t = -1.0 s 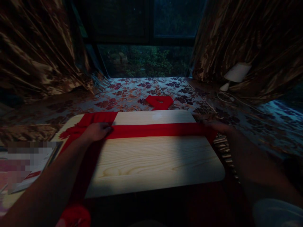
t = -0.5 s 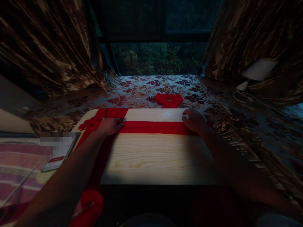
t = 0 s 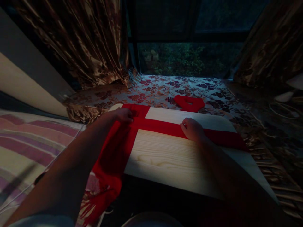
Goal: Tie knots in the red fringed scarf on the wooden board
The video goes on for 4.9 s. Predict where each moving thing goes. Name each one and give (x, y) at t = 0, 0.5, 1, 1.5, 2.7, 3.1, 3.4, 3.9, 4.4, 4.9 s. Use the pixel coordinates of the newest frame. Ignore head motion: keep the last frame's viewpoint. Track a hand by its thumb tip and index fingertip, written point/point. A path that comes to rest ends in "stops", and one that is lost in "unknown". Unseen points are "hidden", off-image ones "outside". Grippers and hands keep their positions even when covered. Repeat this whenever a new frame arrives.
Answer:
red fringed scarf: (163, 127) (161, 126) (162, 126) (162, 127) (163, 127) (170, 129) (172, 128) (174, 129) stops
left hand: (133, 121)/(129, 120) (119, 119)/(117, 119) (119, 113)/(118, 113) (133, 114)/(129, 114) (133, 108)/(129, 103) (160, 122)/(159, 115) (160, 123)/(158, 116) stops
right hand: (182, 124)/(183, 125) (182, 124)/(184, 125) (182, 124)/(184, 125) (182, 124)/(184, 125) (182, 124)/(184, 123) (188, 124)/(191, 124) (203, 130)/(204, 130) (216, 138)/(215, 138) (223, 147)/(219, 145) (248, 153)/(248, 154)

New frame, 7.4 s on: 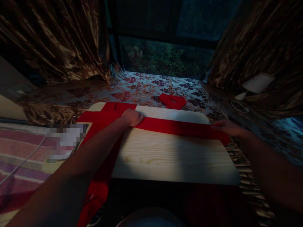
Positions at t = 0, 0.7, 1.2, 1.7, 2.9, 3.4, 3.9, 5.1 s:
red fringed scarf: (159, 125) (150, 116) (149, 121) (158, 124) (162, 123) (162, 124) (162, 123) (159, 124)
left hand: (144, 116)/(138, 119) (114, 97)/(113, 106) (113, 106)/(105, 103) (148, 123)/(147, 115) stops

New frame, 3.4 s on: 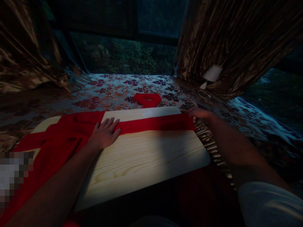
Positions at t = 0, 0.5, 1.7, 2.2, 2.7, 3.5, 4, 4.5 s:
red fringed scarf: (137, 125) (137, 125) (135, 127) (137, 126) (136, 126) (136, 128) (134, 127) (126, 125)

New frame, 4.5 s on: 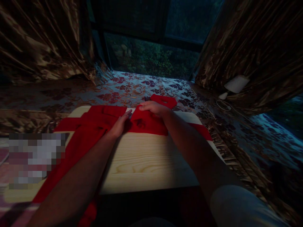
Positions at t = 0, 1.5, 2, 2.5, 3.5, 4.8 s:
red fringed scarf: (147, 124) (152, 126) stops
left hand: (128, 115)/(133, 109) (131, 121)/(131, 114) (129, 123)/(127, 115) (129, 124)/(127, 115) (130, 125)/(128, 114) (129, 126)/(128, 124)
right hand: (138, 110)/(137, 110) (177, 129)/(172, 128) (189, 128)/(186, 129) (190, 130)/(192, 131) (190, 131)/(189, 132) (181, 127)/(181, 127)

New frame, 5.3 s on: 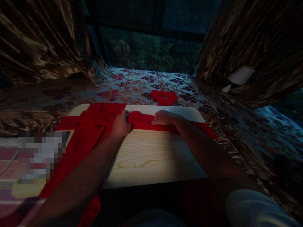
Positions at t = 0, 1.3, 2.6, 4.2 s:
red fringed scarf: (147, 121) (146, 122) (163, 113) (149, 130)
left hand: (130, 123)/(130, 114) (134, 118)/(132, 114) (166, 103)/(166, 104) (126, 126)/(122, 123)
right hand: (152, 124)/(156, 123) (146, 118)/(147, 113) (185, 103)/(182, 100) (202, 128)/(199, 128)

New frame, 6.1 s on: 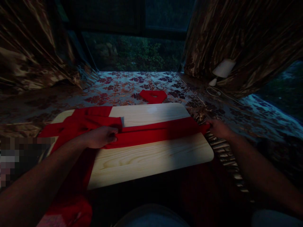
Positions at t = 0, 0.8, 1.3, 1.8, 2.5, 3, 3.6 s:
red fringed scarf: (144, 134) (146, 130) (146, 131) (145, 131) (133, 130) (133, 124) (134, 129)
left hand: (118, 140)/(113, 140) (114, 135)/(107, 137) (118, 133)/(112, 134) (116, 132)/(113, 130) (112, 120)/(113, 125) (100, 114)/(99, 119) (107, 129)/(102, 130)
right hand: (210, 129)/(207, 129) (214, 121)/(209, 118) unknown

